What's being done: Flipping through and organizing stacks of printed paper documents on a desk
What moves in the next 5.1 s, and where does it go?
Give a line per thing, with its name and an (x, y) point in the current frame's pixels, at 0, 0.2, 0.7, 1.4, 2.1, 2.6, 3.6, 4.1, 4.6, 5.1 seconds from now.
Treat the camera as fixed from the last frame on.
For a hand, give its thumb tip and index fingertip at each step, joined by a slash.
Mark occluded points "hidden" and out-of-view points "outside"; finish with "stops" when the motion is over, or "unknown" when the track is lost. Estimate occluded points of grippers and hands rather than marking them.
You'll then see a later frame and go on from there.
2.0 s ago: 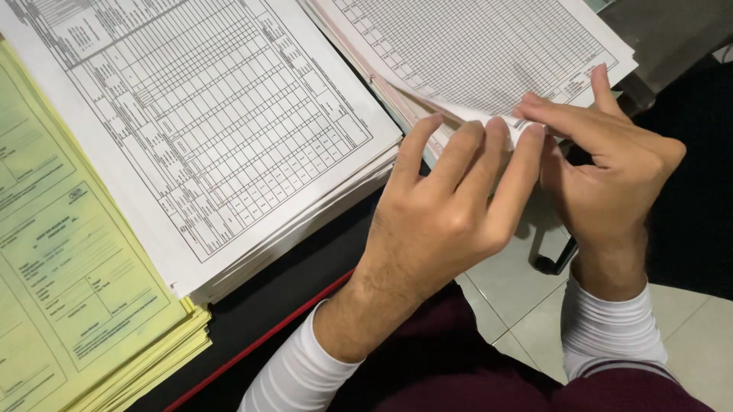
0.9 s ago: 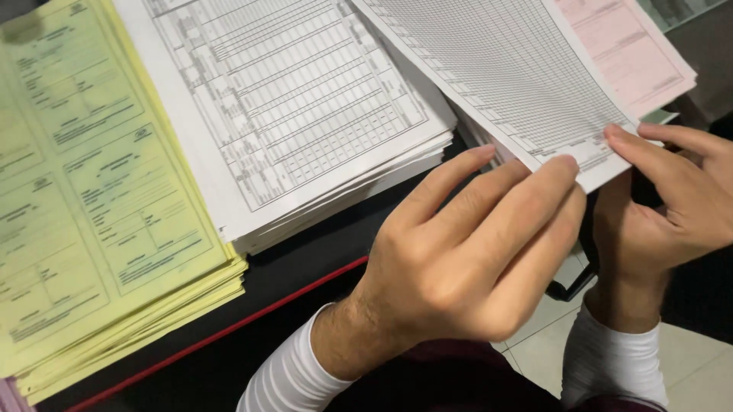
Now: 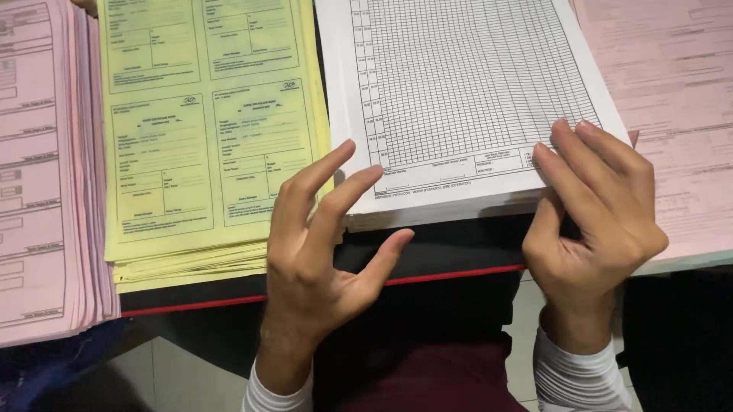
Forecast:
white sheet with printed grid: (464, 80) (368, 83) (272, 93) (271, 87) (284, 63) (404, 49) stops
pink printed form sheet: (676, 103) (676, 103) (676, 103) (676, 103) (676, 103) (676, 103) (676, 103) outside outside outside
left hand: (408, 223)/(374, 174) (322, 220)/(292, 180) (233, 214)/(201, 179) (234, 201)/(211, 181) (309, 71)/outside (284, 39)/outside (442, 49)/outside outside outside outside
right hand: (567, 187)/(537, 151) (476, 175)/(440, 155) (374, 187)/(339, 164) (301, 194)/(298, 170) (303, 217)/(302, 178) (273, 122)/(274, 40) (585, 262)/(630, 213) outside outside outside

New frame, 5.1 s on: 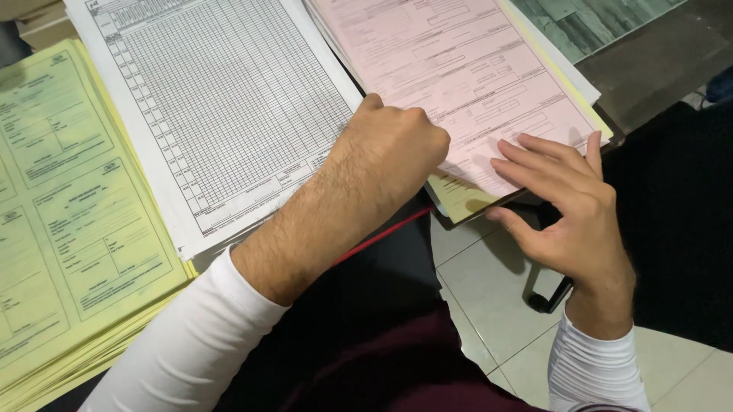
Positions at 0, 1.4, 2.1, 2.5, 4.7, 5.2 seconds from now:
pink printed form sheet: (452, 69) (164, 218) (16, 266) (15, 277) outside outside
left hand: (397, 153)/(404, 172) outside outside outside outside outside
right hand: (482, 210)/(494, 167) (150, 327)/(143, 316) outside outside outside outside

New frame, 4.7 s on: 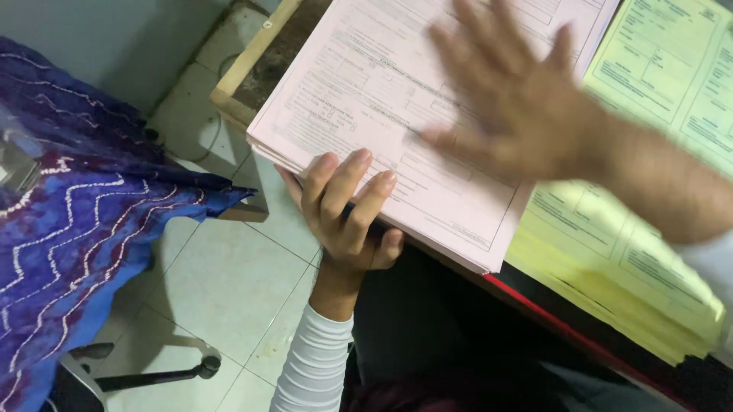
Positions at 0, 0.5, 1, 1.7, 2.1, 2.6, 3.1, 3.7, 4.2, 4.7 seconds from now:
pink printed form sheet: (429, 97) (392, 71) stops
yellow receipt sheet with tables: hidden hidden hidden outside outside outside outside outside (707, 191) (694, 183)
left hand: (398, 238)/(390, 183) (410, 244)/(398, 182) (476, 215)/(408, 188) outside outside outside outside outside (686, 348)/(702, 328) (669, 319)/(685, 308)
right hand: (433, 137)/(433, 16) (440, 245)/(411, 129) outside/(585, 286) outside outside outside outside outside outside outside

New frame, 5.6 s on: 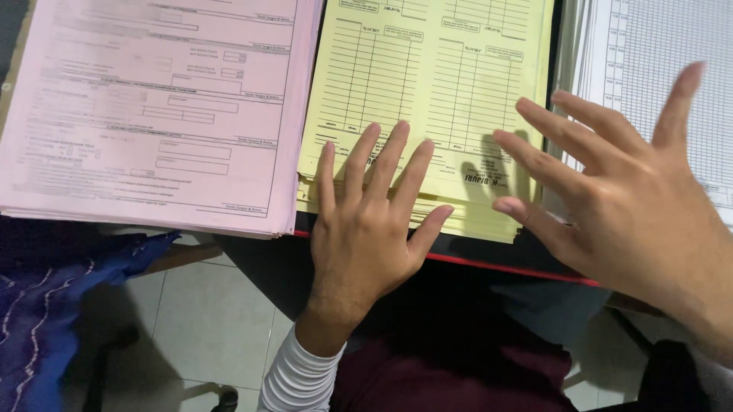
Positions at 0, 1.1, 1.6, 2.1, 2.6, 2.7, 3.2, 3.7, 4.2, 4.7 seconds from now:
yellow receipt sheet with tables: (426, 51) (422, 49) (414, 66) stops
left hand: (453, 205)/(427, 138) (447, 208)/(423, 150) (439, 196)/(429, 138) (486, 139)/(484, 112) (729, 234)/(722, 232) outside/(728, 238) outside/(731, 250) (729, 250)/(729, 252) outside outside
right hand: (495, 212)/(493, 137) (405, 42)/outside (495, 249)/(474, 190) outside outside outside outside outside outside outside

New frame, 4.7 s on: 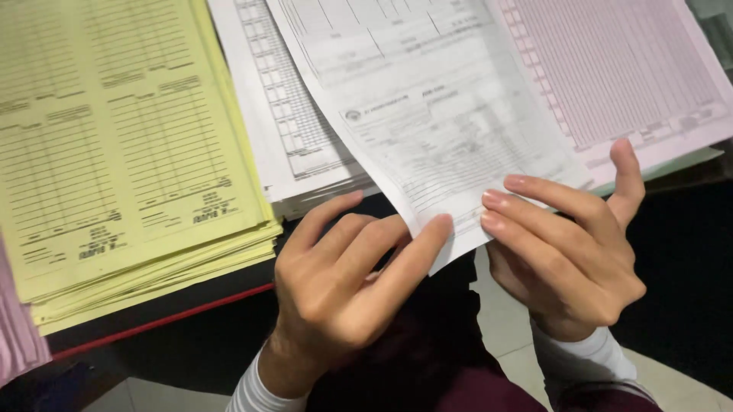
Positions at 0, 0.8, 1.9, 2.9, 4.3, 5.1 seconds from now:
white form sheet with logo: (424, 86) (300, 26) (315, 12) (337, 2) (365, 25) (365, 25)
pink sheet with printed grid: (613, 57) (613, 57) (613, 57) (613, 57) (613, 57) (623, 42)
left hand: (418, 231)/(439, 219) (323, 189)/(302, 171) (376, 189)/(352, 150) (381, 194)/(361, 159) (386, 180)/(367, 150) (577, 162)/(614, 143)
right hand: (491, 219)/(482, 221) (424, 152)/(397, 160) (413, 173)/(392, 148) outside (453, 208)/(436, 143) (674, 167)/(675, 110)

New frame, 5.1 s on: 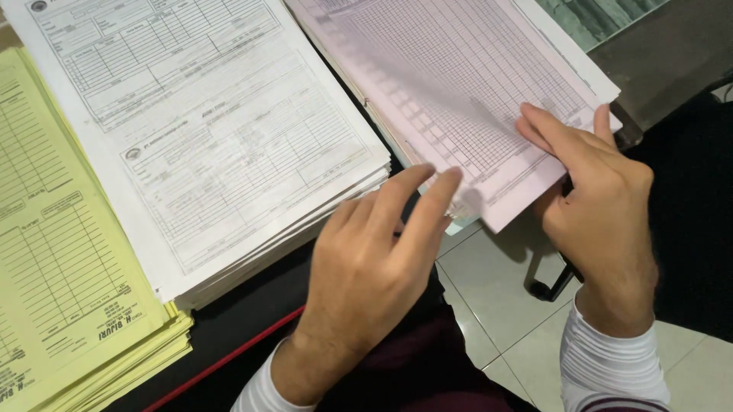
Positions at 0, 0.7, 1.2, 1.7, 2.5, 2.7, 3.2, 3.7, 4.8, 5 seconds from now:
pink sheet with printed grid: (452, 69) (443, 102) (443, 68) (419, 103) (89, 304) outside outside outside outside outside
left hand: (428, 198)/(450, 175) (431, 221)/(450, 210) (487, 218)/(462, 156) (417, 203)/(437, 235) outside outside outside outside outside outside
right hand: (546, 166)/(524, 117) (532, 228)/(489, 199) (552, 200)/(540, 199) (517, 232)/(494, 207) (263, 338)/(247, 342) (178, 396)/(163, 393) outside outside outside outside

